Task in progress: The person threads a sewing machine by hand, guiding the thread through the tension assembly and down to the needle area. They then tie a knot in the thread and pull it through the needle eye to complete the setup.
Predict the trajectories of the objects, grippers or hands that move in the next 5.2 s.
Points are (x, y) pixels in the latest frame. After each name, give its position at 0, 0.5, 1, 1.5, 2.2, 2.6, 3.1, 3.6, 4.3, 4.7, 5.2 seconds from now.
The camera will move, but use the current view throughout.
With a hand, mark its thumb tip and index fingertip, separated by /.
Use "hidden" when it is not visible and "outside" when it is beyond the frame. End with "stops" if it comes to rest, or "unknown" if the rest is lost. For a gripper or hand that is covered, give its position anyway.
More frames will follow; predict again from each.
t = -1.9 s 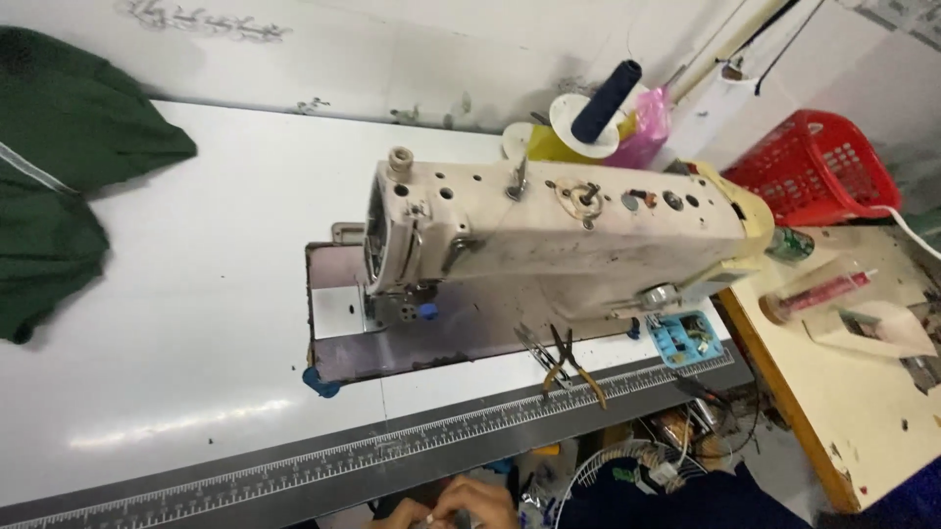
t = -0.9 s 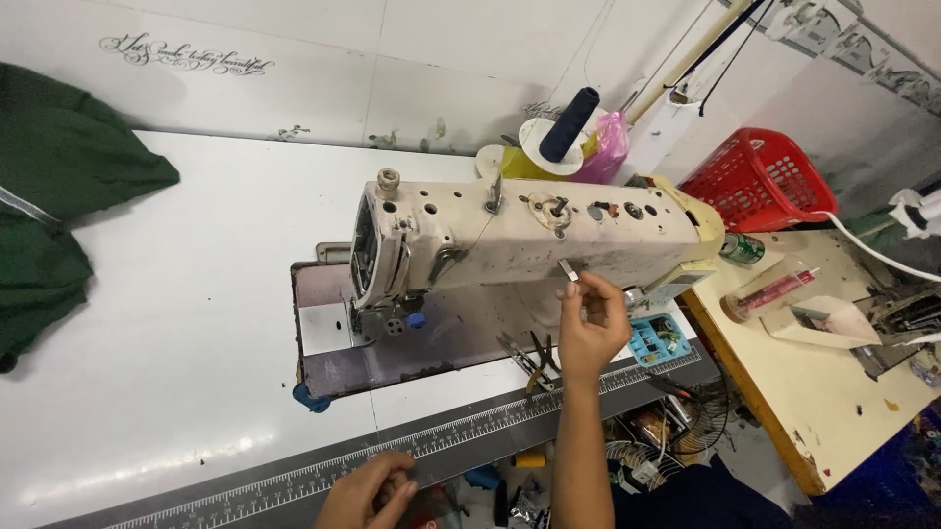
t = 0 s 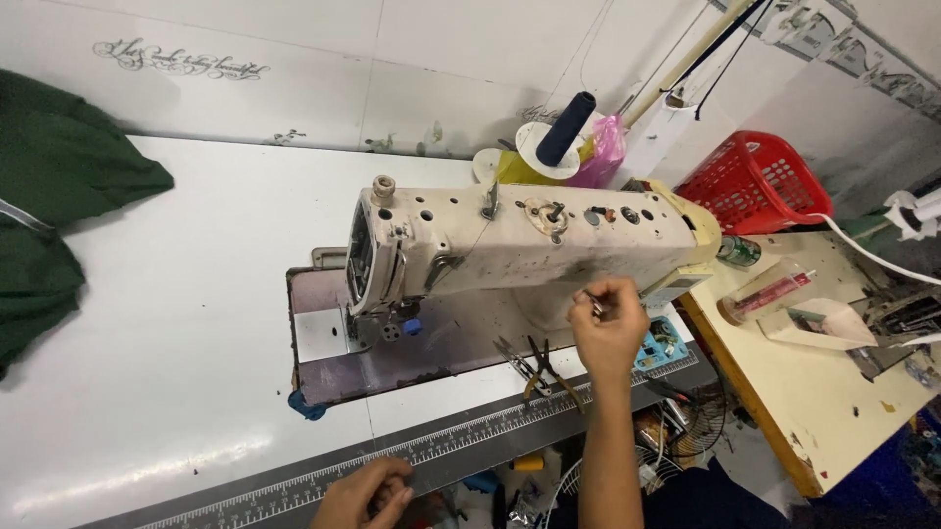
silver metal presser foot: (594, 303) (569, 283) (563, 274) (561, 274) (566, 272) (584, 274) (614, 276) (589, 257) (589, 256) (595, 254) (627, 212)
right hand: (581, 300)/(587, 294) (556, 288)/(576, 283) (561, 281)/(572, 273) (553, 282)/(569, 269) (562, 283)/(566, 276) (666, 265)/(651, 273) (625, 275)/(628, 274) (588, 266)/(599, 268) (582, 261)/(590, 258) (590, 257)/(591, 253) (631, 225)/(630, 230)

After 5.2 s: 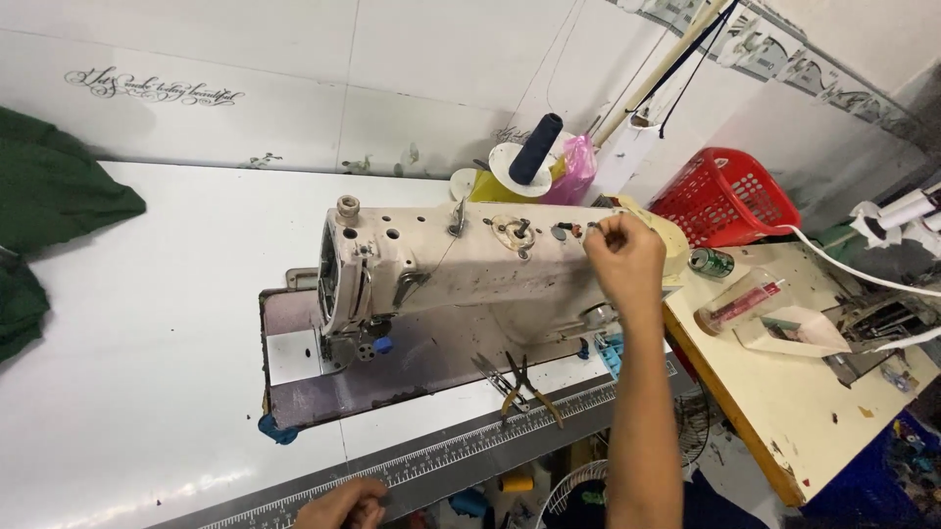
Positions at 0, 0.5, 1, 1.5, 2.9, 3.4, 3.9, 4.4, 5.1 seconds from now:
silver metal presser foot: (591, 226) (558, 226) (560, 227) (562, 224) (562, 223) (557, 227) hidden hidden (552, 243)
small dark presser foot with orange part: (573, 229) hidden hidden hidden hidden hidden hidden (547, 227) (542, 231)
right hand: (595, 239)/(594, 243) (558, 239)/(559, 248) (563, 236)/(566, 245) (563, 236)/(565, 243) (587, 220)/(568, 199) (565, 227)/(556, 221) (546, 231)/(541, 224) (555, 263)/(542, 247) (543, 267)/(555, 259)

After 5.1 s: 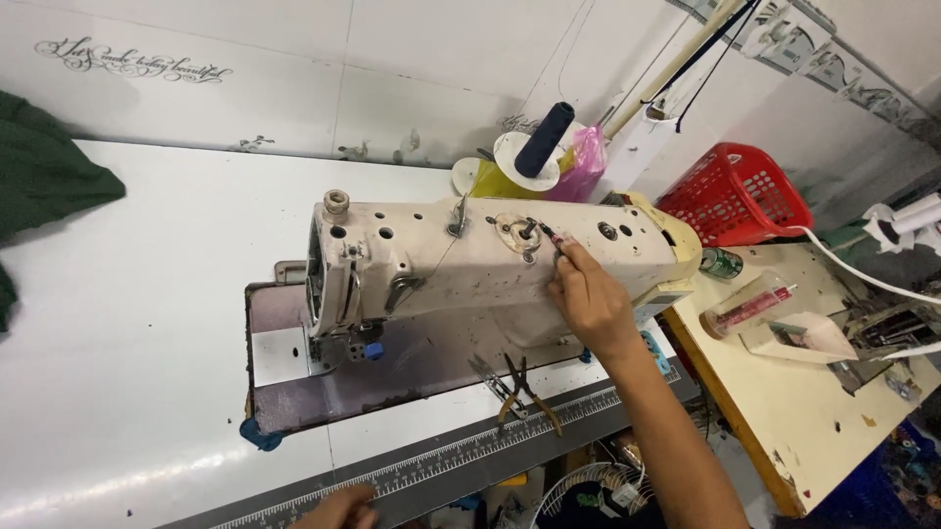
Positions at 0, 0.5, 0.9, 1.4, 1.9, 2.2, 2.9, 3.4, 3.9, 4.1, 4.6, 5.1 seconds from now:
silver metal presser foot: (559, 247) (562, 265) stops
small dark presser foot with orange part: (548, 232) (550, 245) (553, 246) hidden hidden hidden (493, 420) (473, 408) (458, 399) (450, 393) (454, 393) (452, 401)
left hand: (381, 510)/(376, 493) (378, 522)/(381, 492) (486, 356)/(506, 345) (563, 239)/(568, 237) (570, 396)/(558, 395) (543, 462)/(519, 474) (488, 429)/(478, 431) (470, 385)/(471, 388) (433, 389)/(434, 397) (423, 393)/(420, 399) (447, 409)/(445, 409) (442, 389)/(432, 396)
right hand: (548, 272)/(561, 264) (564, 286)/(553, 272) (548, 286)/(575, 277) (557, 285)/(589, 268) (555, 391)/(557, 370) (534, 460)/(532, 441) (497, 414)/(503, 399) (457, 396)/(461, 371) (450, 407)/(447, 398) (448, 395)/(447, 391) (463, 387)/(467, 398) (437, 407)/(440, 381)

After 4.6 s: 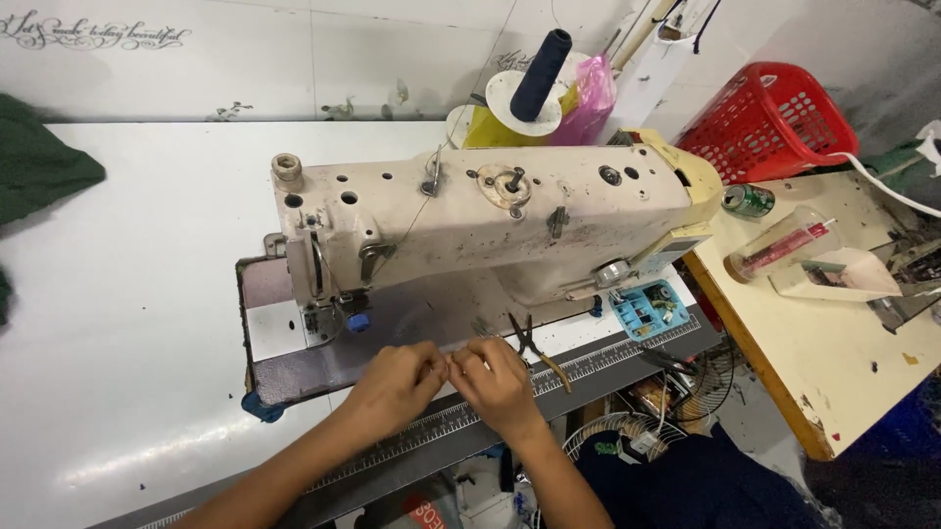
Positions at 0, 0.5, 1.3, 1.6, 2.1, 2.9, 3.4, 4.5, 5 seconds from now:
small dark presser foot with orange part: (447, 360) (445, 368) (442, 380) hidden hidden (406, 377) (420, 389) (413, 396) (414, 395)
left hand: (441, 376)/(441, 375) (433, 357)/(424, 364) (436, 368)/(427, 380) (432, 360)/(422, 376) (419, 346)/(409, 358) (398, 392)/(405, 392) (409, 394)/(410, 398) (404, 403)/(409, 394) (396, 394)/(415, 390)
right hand: (455, 353)/(459, 365) (433, 373)/(435, 347) (436, 384)/(438, 387) (422, 383)/(421, 369) (415, 373)/(415, 370) (413, 378)/(411, 376) (425, 367)/(423, 366) (421, 387)/(417, 388) (425, 394)/(425, 395)

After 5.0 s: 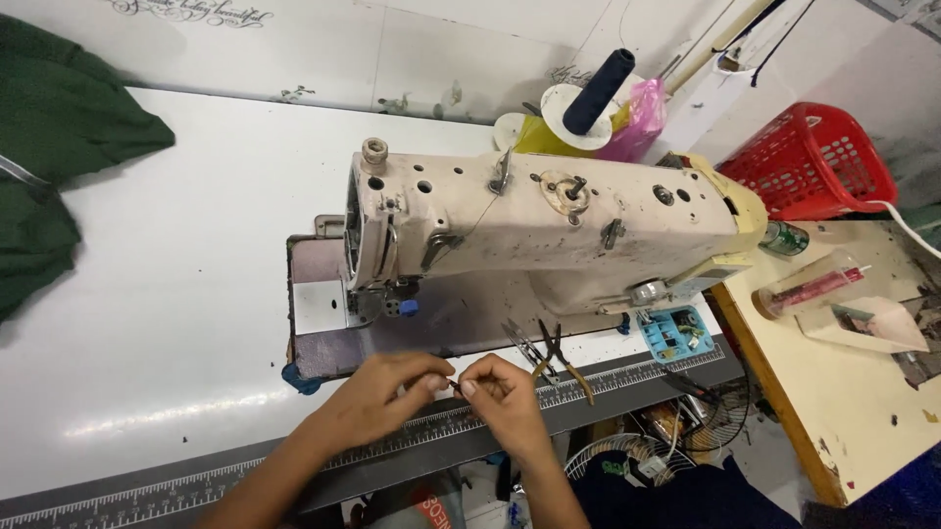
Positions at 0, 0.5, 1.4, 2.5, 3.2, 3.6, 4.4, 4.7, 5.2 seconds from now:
left hand: (441, 378)/(455, 378) (451, 398)/(451, 402) (443, 396)/(467, 390) (450, 389)/(450, 391) (447, 383)/(451, 384) (453, 392)/(449, 396) (446, 392)/(438, 396) (448, 379)/(444, 383) (449, 388)/(448, 391)

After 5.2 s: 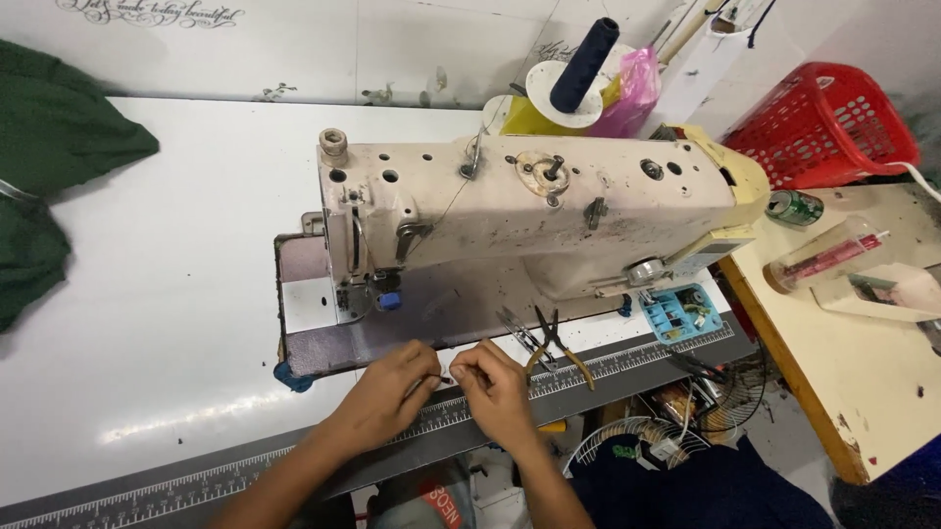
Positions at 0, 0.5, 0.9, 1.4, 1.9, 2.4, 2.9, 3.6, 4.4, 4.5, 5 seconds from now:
left hand: (437, 379)/(436, 382) (438, 379)/(434, 381) (434, 381)/(453, 361) (445, 390)/(448, 384) (442, 386)/(444, 379) (443, 379)/(440, 390) (441, 400)/(456, 396) (433, 384)/(427, 386) (439, 372)/(432, 391) (439, 377)/(434, 394) (422, 389)/(416, 400)
right hand: (455, 366)/(453, 371) (450, 372)/(448, 370) (457, 370)/(455, 374) (468, 362)/(464, 366) (457, 373)/(456, 374) (450, 400)/(451, 405) (464, 390)/(461, 395) (450, 379)/(451, 384) (453, 381)/(450, 386) (452, 379)/(444, 382) (442, 373)/(443, 383)

